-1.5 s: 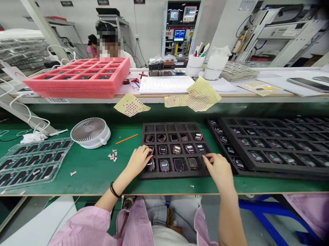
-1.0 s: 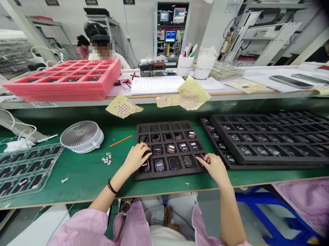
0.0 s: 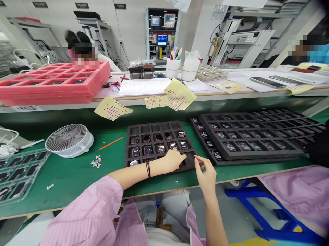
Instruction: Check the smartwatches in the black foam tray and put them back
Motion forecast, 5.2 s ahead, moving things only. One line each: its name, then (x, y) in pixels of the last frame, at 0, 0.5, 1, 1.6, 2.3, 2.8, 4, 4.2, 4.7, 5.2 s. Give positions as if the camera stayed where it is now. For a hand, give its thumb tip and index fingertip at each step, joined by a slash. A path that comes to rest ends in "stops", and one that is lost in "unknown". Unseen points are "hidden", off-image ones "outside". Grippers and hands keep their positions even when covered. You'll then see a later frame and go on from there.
bunch of three purple smartwatches: (183, 161) (172, 158) (166, 165) (142, 165) (144, 165) (142, 166) (135, 181) (136, 176) stops
left hand: (178, 165)/(183, 159) (171, 162)/(175, 156) (163, 169)/(169, 157) (141, 172)/(142, 155) (96, 165)/(97, 167) (124, 176)/(131, 172) (126, 185)/(122, 180) (108, 164)/(108, 162) (102, 161)/(99, 162) (127, 180)/(130, 181)
right hand: (197, 160)/(194, 158) (197, 160)/(194, 157) (183, 160)/(180, 158) (141, 162)/(141, 156) (144, 159)/(141, 159) (142, 159)/(136, 161) (129, 175)/(125, 167) (132, 170)/(128, 161) (135, 167)/(129, 161) (133, 167)/(128, 171)

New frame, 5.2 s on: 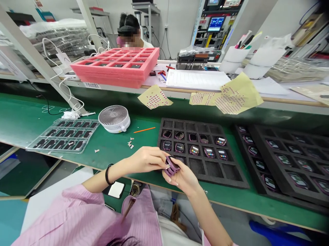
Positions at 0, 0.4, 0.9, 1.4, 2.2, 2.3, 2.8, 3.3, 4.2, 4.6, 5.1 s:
bunch of three purple smartwatches: (171, 167) (171, 168) (170, 172) (155, 181) (175, 159) (177, 158) (180, 158) (187, 157) (183, 159) (182, 170) (183, 173)
left hand: (164, 169)/(166, 171) (163, 170)/(163, 171) (161, 174)/(165, 175) (152, 163)/(149, 159) (152, 138)/(150, 139) (163, 144)/(163, 144) (176, 155)/(174, 148) (182, 154)/(185, 150) (178, 161)/(191, 148) (184, 177)/(193, 161) (184, 179)/(196, 164)
right hand: (170, 158)/(164, 160) (170, 158)/(167, 164) (167, 162)/(164, 168) (155, 173)/(148, 166) (176, 154)/(175, 142) (178, 153)/(179, 141) (178, 153)/(183, 140) (188, 153)/(196, 142) (175, 159)/(188, 141) (180, 170)/(176, 156) (177, 180)/(175, 166)

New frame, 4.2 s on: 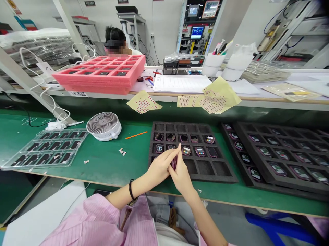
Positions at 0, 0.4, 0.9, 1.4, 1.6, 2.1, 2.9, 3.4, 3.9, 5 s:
bunch of three purple smartwatches: (174, 162) (174, 173) (176, 176) (190, 160) (191, 158) stops
left hand: (170, 164)/(181, 150) (177, 180)/(184, 163) (177, 182)/(187, 166) (176, 166)/(178, 145) (176, 159)/(178, 142) (165, 158)/(169, 145) (155, 168)/(159, 156) (155, 164)/(158, 152) (160, 155)/(162, 149) (173, 173)/(174, 160)
right hand: (167, 162)/(178, 143) (172, 173)/(168, 159) (170, 183)/(167, 169) (183, 164)/(183, 155) (185, 160)/(187, 152) stops

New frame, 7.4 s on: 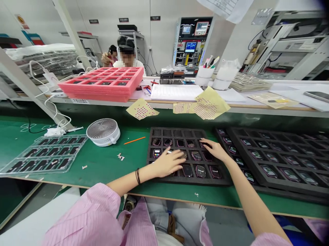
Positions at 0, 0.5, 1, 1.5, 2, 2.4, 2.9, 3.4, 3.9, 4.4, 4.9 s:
orange pry stick: (135, 140) (136, 139) (139, 141) (144, 137) (150, 143) (151, 143) (149, 142) (129, 140) (129, 153) (148, 148) (159, 146)
purple smartwatch: (156, 141) (156, 141) (156, 142) (153, 135) (155, 138) (156, 138) (155, 140) stops
left hand: (178, 166)/(183, 159) (136, 142)/(137, 140) (137, 143)/(138, 141) (145, 138)/(147, 141) (151, 143)/(152, 149) (152, 142)/(152, 149) (149, 142)/(150, 148) (137, 139)/(134, 147) (133, 153)/(130, 158) (148, 149)/(148, 152) (160, 146)/(160, 153)
right hand: (204, 144)/(198, 141) (166, 140)/(164, 139) (155, 141)/(157, 139) (153, 134)/(154, 133) (152, 132)/(154, 134) (153, 131)/(155, 135) (151, 131)/(155, 139) unknown

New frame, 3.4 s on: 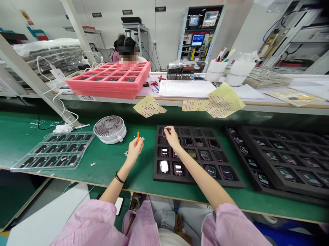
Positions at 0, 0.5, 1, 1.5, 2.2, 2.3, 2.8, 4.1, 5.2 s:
orange pry stick: (138, 138) (137, 151) (157, 147) (170, 146) (171, 146) (171, 146) (170, 145) (142, 140) (136, 150)
purple smartwatch: (176, 141) (176, 141) (173, 139) (176, 141) (176, 143) (176, 142) (175, 142) (180, 129) (175, 140)
left hand: (146, 138)/(142, 145) (141, 151)/(138, 156) (157, 148)/(157, 151) (171, 145)/(170, 153) (171, 145)/(171, 154) (171, 145)/(171, 153) (170, 145)/(171, 152) (143, 144)/(140, 151) (139, 150)/(137, 154)

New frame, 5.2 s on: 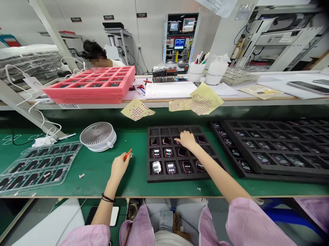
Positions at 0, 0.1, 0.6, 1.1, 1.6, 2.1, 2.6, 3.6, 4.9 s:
orange pry stick: (127, 155) (127, 154) (166, 150) (169, 148) (169, 150) (168, 151) (151, 148) (191, 171) (187, 166)
purple smartwatch: (178, 141) (178, 141) (174, 140) (175, 146) (174, 147) (173, 150) (176, 137) (180, 139) (180, 139)
left hand: (130, 155)/(129, 159) (131, 155)/(129, 155) (165, 152)/(165, 158) (170, 149)/(171, 157) (170, 151)/(171, 160) (170, 152)/(171, 160) (156, 147)/(153, 155) (189, 173)/(189, 170) (186, 169)/(189, 165)
right hand: (175, 138)/(178, 138) (175, 140)/(179, 139) (174, 137)/(173, 135) (170, 140)/(172, 141) (170, 138)/(172, 143) (167, 140)/(170, 145) (171, 132)/(173, 135) (205, 171)/(198, 165) (205, 175)/(203, 176)

